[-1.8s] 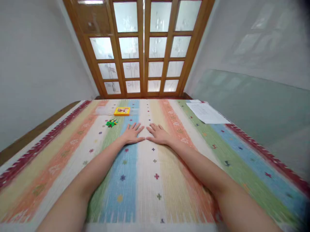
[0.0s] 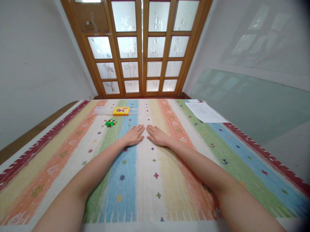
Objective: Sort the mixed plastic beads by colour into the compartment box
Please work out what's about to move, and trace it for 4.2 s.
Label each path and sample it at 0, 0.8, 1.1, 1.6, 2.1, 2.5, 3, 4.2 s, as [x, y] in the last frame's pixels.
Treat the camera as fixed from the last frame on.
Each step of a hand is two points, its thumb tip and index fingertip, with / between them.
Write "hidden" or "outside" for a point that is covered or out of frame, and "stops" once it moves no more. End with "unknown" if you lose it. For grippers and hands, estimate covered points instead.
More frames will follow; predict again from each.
pile of mixed coloured beads: [110, 122] [110, 122] [110, 122] [110, 122] [110, 122] [113, 122] [120, 123] [149, 132]
left hand: [144, 137]/[145, 128] [144, 138]/[145, 128] [144, 138]/[145, 128] [145, 139]/[145, 128] [137, 130]/[138, 125] [112, 119]/[111, 117] [124, 125]/[123, 120] [152, 135]/[153, 128]
right hand: [147, 137]/[146, 128] [146, 138]/[145, 128] [146, 138]/[145, 128] [146, 138]/[146, 128] [150, 132]/[148, 132] [151, 131]/[149, 131] [150, 131]/[148, 131] [157, 125]/[156, 127]

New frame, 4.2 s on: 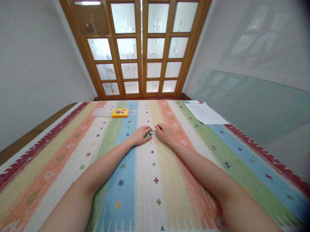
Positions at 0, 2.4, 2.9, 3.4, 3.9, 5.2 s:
yellow hinged box: [120, 113] [129, 113] [151, 116] stops
clear plastic box: [133, 113] [142, 114] [164, 117] [163, 118] [163, 117] [165, 119]
small clear plastic box: [109, 113] [118, 114] [139, 118] stops
clear plastic box: [103, 112] [112, 113] [134, 116] [132, 117] [129, 117] [129, 117]
clear plastic box: [97, 112] [107, 112] [129, 116] [124, 116] [121, 117] [116, 118]
left hand: [152, 138]/[153, 130] [112, 118]/[108, 111] [129, 121]/[125, 113] [121, 120]/[119, 115] [121, 121]/[119, 115] [139, 128]/[143, 123]
right hand: [157, 127]/[155, 129] [148, 118]/[147, 115] [169, 119]/[169, 119] [169, 121]/[169, 118] [167, 121]/[166, 117] [168, 124]/[167, 119]

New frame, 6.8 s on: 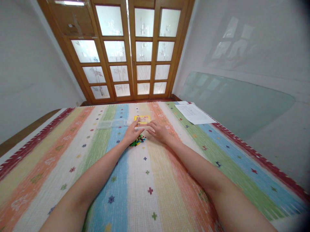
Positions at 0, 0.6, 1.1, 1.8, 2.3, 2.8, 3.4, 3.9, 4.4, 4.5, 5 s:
clear plastic box: [144, 123] [160, 121] [158, 117] stops
left hand: [143, 129]/[141, 118] [134, 128]/[136, 125] [136, 129]/[136, 123] [136, 129]/[136, 123] [136, 129]/[135, 121] [139, 131]/[139, 127] [137, 130]/[138, 127] [137, 129]/[138, 126] [132, 126]/[134, 123] [129, 125]/[130, 122] [128, 126]/[127, 118]
right hand: [149, 129]/[147, 126] [164, 125]/[162, 124] [151, 130]/[149, 124] [151, 128]/[150, 125] [149, 126]/[151, 124] [151, 112]/[151, 107] [159, 124]/[158, 125] [156, 125]/[153, 124] [159, 121]/[156, 121] [158, 123]/[155, 122] [154, 126]/[151, 125]

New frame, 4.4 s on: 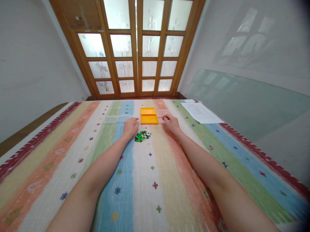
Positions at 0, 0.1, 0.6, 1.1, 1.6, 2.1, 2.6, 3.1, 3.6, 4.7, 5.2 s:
small clear plastic box: [136, 118] [136, 118] [136, 118] [136, 119] [137, 119] [148, 124] [151, 124] [144, 119] [138, 118] stops
clear plastic box: [124, 118] [124, 118] [124, 118] [124, 118] [124, 118] [124, 118] [124, 118] [124, 118] hidden [120, 114] [145, 123]
left hand: [138, 122]/[139, 120] [135, 121]/[136, 118] [133, 122]/[133, 114] [134, 123]/[135, 114] [136, 121]/[137, 115] [149, 124]/[148, 117] [144, 126]/[148, 118] [137, 123]/[142, 119] [131, 122]/[134, 117] [122, 115]/[120, 107] [148, 127]/[148, 117]
right hand: [165, 118]/[162, 118] [163, 120]/[160, 120] [160, 123]/[157, 122] [156, 125]/[154, 124] [155, 125]/[152, 124] [152, 125]/[149, 123] [158, 119]/[155, 117] [158, 119]/[155, 116] [156, 122]/[153, 119] [155, 123]/[152, 120] [152, 126]/[149, 121]

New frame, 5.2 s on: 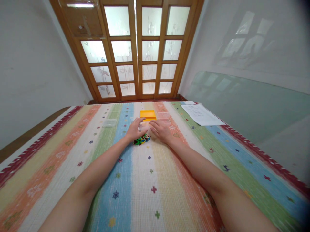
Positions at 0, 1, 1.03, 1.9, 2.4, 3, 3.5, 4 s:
clear plastic box: [144, 126] [149, 122] [148, 121] [125, 120] stops
clear plastic box: [110, 122] [110, 122] [110, 122] [110, 122] [108, 123] [108, 126] [143, 131] [147, 135]
left hand: [147, 130]/[147, 120] [140, 129]/[146, 120] [139, 128]/[144, 119] [122, 122]/[122, 119] [119, 120]/[121, 119] [109, 129]/[108, 122] [137, 134]/[137, 125] [146, 142]/[144, 127]
right hand: [152, 129]/[148, 124] [158, 122]/[156, 121] [158, 122]/[155, 121] [156, 124]/[154, 122] [155, 125]/[153, 123] [154, 126]/[152, 124] [148, 134]/[145, 129] [148, 132]/[144, 130]

